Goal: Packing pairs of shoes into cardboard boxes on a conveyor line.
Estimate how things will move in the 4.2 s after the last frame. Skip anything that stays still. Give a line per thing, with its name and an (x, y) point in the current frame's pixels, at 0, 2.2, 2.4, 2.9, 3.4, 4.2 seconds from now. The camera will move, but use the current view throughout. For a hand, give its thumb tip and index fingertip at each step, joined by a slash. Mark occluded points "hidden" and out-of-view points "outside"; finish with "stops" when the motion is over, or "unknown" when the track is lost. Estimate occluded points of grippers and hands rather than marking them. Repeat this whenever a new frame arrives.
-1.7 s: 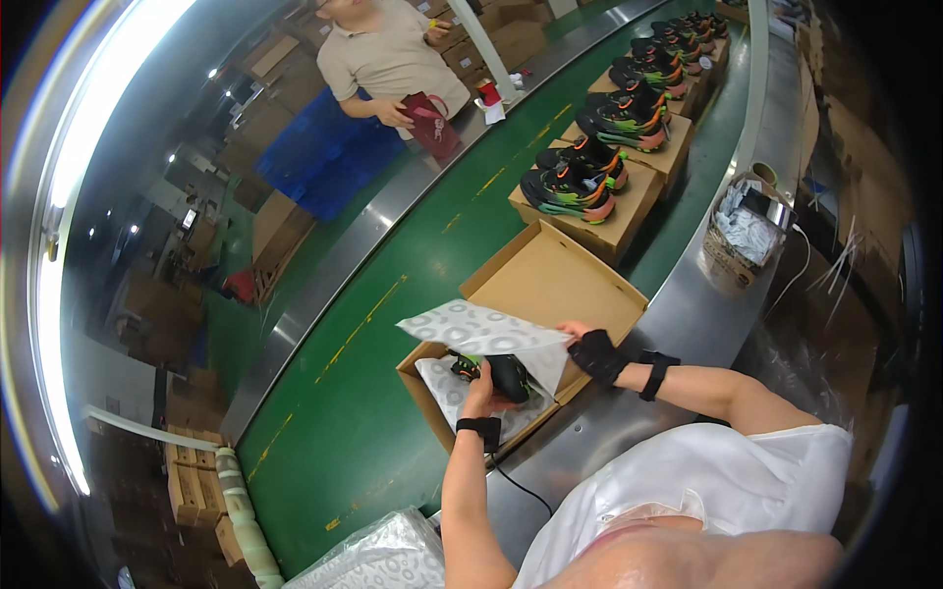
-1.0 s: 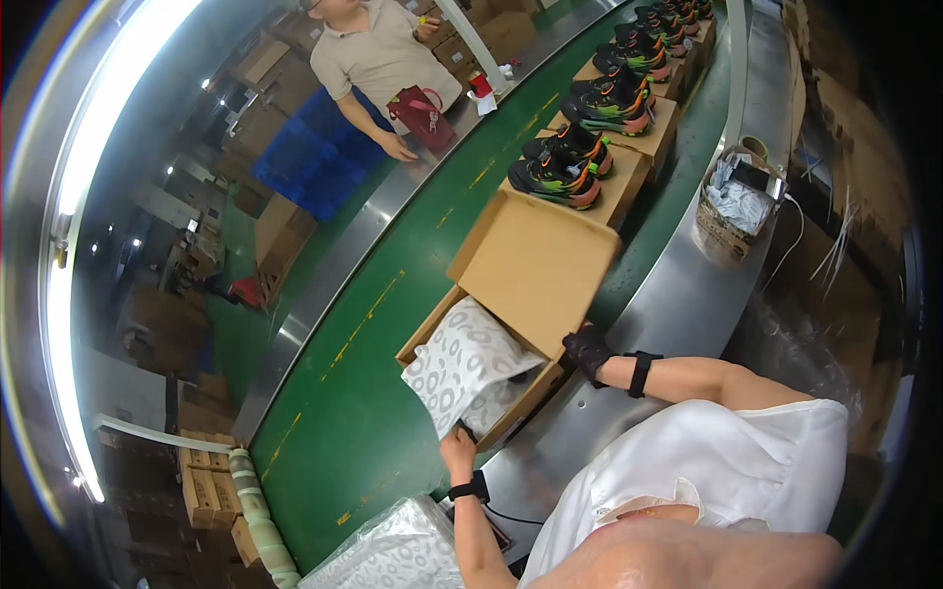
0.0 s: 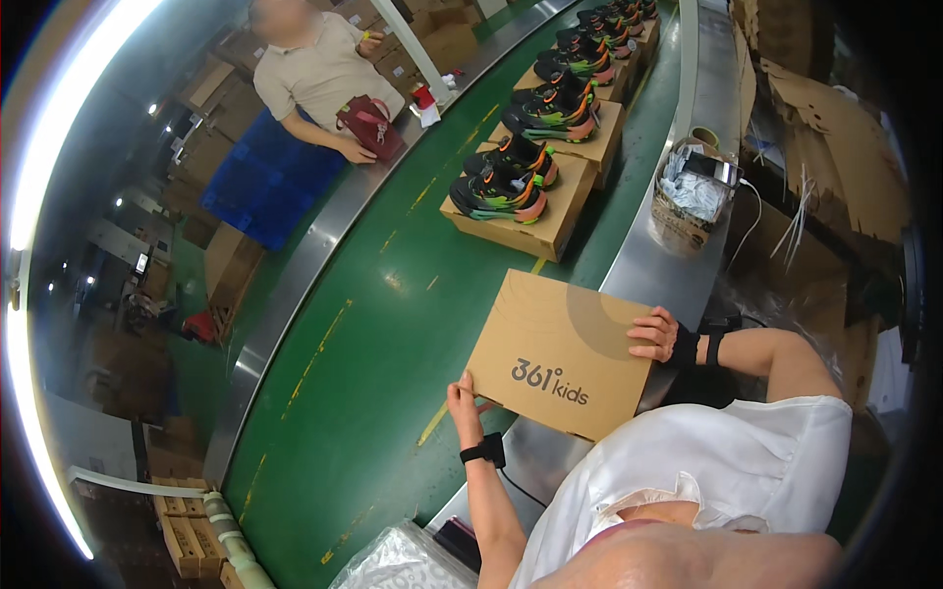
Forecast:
361° kids cardboard shoebox: (523, 208) (523, 208) (523, 208) (523, 208) (523, 208) (493, 227)
black and green sneaker: (497, 197) (497, 197) (497, 197) (497, 197) (461, 243) (599, 353)
black and green sneaker: (516, 163) (516, 163) (516, 163) (516, 163) (476, 204) (640, 371)
left hand: (465, 376)/(473, 380) outside/(411, 577) outside unknown

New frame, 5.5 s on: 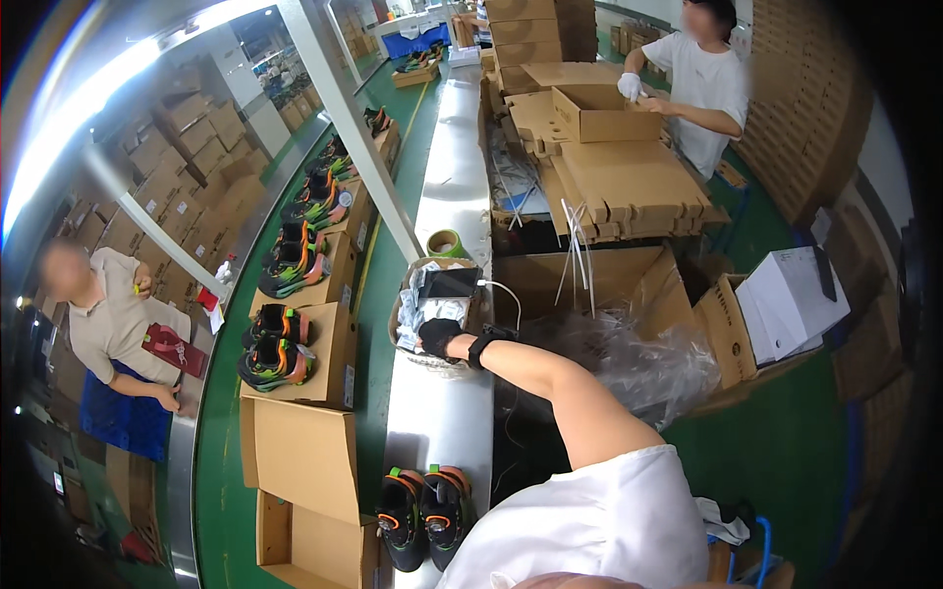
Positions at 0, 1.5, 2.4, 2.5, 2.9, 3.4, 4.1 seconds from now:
361° kids cardboard shoebox: (306, 508) (325, 519) outside stops
black and green sneaker: (446, 514) (446, 514) (446, 514) (446, 514) (446, 514) (446, 514) outside
patterned white tissue paper: hidden outside (271, 528) (275, 513) (303, 508) (319, 467) (278, 490)
left hand: outside outside outside/(300, 588) outside outside outside outside
right hand: (421, 342)/(426, 340) (398, 567)/(388, 556) (302, 389)/(308, 362) (323, 352)/(336, 326) (375, 323)/(387, 301) (373, 421)/(373, 384) (303, 583)/(311, 575)

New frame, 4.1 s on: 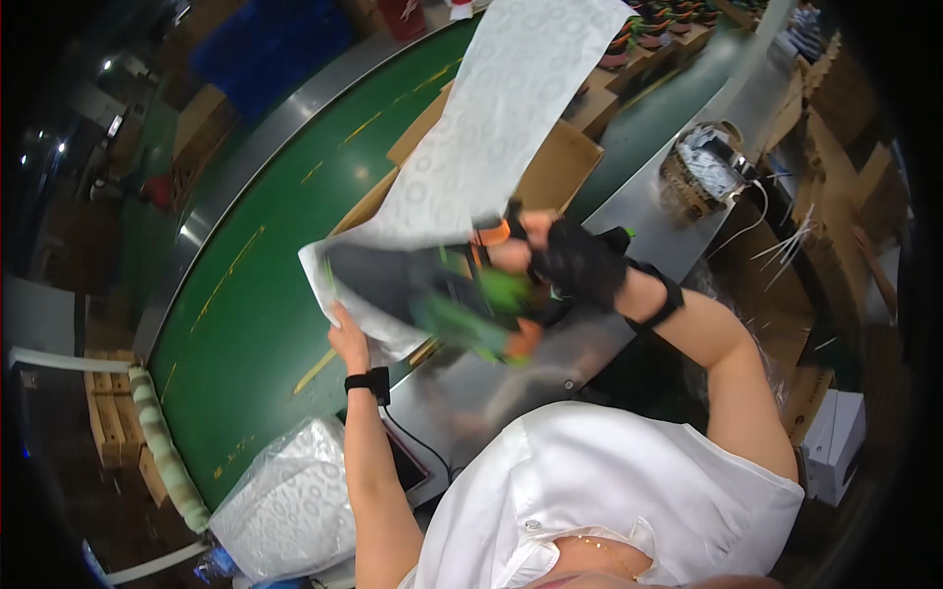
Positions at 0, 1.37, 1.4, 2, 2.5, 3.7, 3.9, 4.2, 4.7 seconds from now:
361° kids cardboard shoebox: (479, 221) (479, 221) (479, 221) (479, 221) (479, 221) (357, 309) (413, 298) (444, 302) (440, 286)
black and green sneaker: (601, 250) (601, 250) (601, 250) (500, 352) (330, 310) hidden hidden hidden hidden
patterned white tissue paper: (464, 162) (393, 230) (392, 228) (392, 271) (392, 271) hidden hidden hidden hidden
left hand: (340, 304)/(352, 318) (427, 298)/(398, 279) (424, 286)/(394, 265) (497, 397)/(472, 339) (335, 325)/(341, 316) (322, 337)/(341, 332) (378, 337)/(388, 328) (422, 362)/(419, 351) (394, 325)/(410, 314)
right hand: (513, 244)/(502, 248) (576, 212)/(583, 198) (584, 220)/(592, 206) (513, 361)/(522, 338) (465, 377)/(461, 352) (423, 329)/(396, 316) (471, 351)/(447, 330) (465, 383)/(442, 371) (531, 293)/(542, 260)

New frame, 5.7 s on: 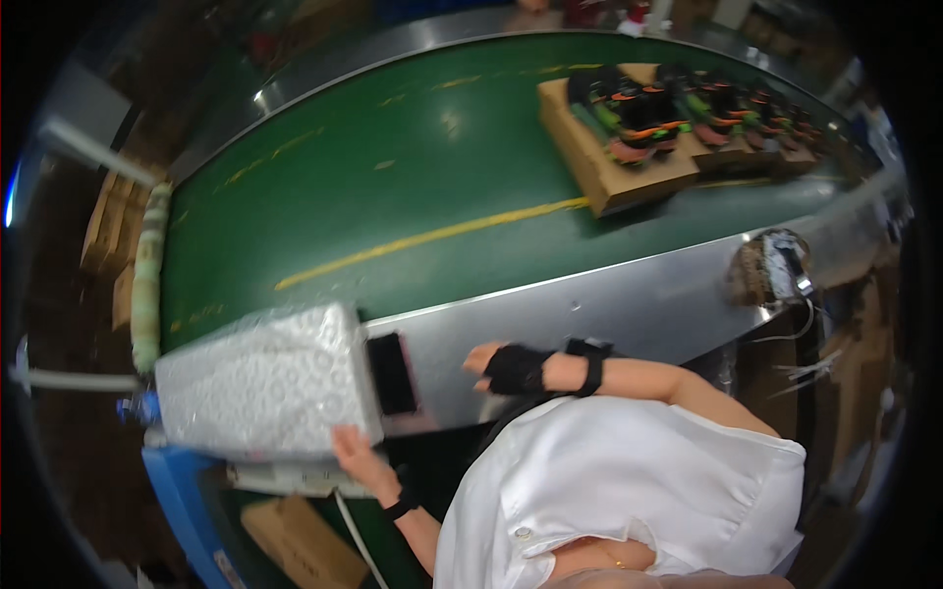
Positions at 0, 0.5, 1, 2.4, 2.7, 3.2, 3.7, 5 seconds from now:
361° kids cardboard shoebox: (619, 147) (619, 147) (619, 147) (631, 144) (667, 150) (733, 155) (720, 149) (649, 173)
black and green sneaker: (607, 115) (597, 109) (570, 121) (679, 268) stops
black and green sneaker: (647, 107) (647, 105) (628, 105) (693, 309) stops
left hand: (350, 434)/(337, 427) (570, 287)/(565, 266) (602, 284)/(591, 276) (572, 178)/(552, 164) (614, 185)/(594, 166) (702, 178)/(673, 153) (615, 195)/(601, 159) (620, 251)/(598, 255)
right hand: (480, 388)/(469, 368) (617, 133)/(620, 126) (611, 113)/(609, 120) (735, 172)/(729, 180) (759, 186)/(753, 190) (711, 214)/(711, 181) (738, 183)/(739, 164) (751, 261)/(749, 260)

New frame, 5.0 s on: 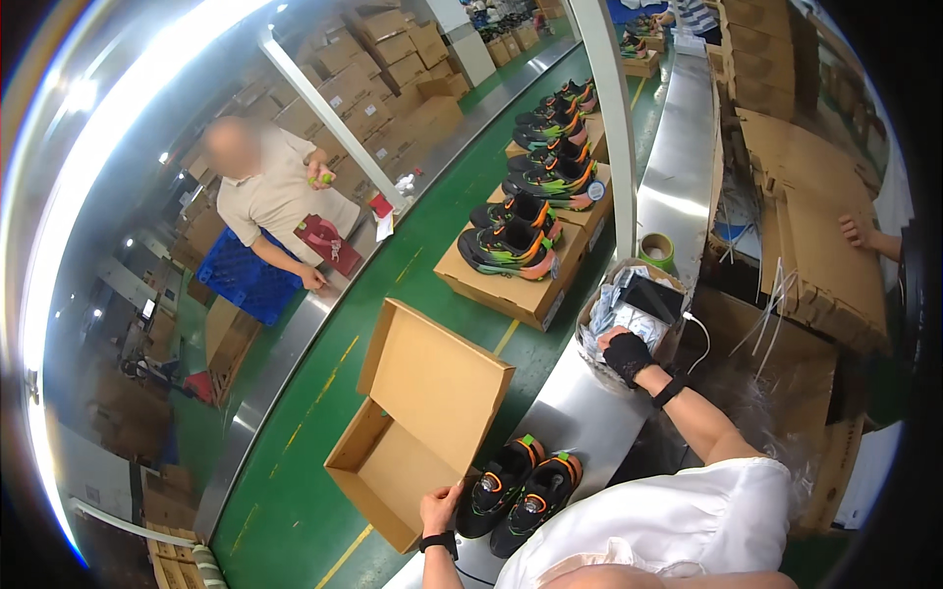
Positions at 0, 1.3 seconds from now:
361° kids cardboard shoebox: (413, 434) (400, 451)
left hand: (461, 484)/(456, 491) outside
right hand: (604, 349)/(603, 347) (420, 521)/(417, 504)

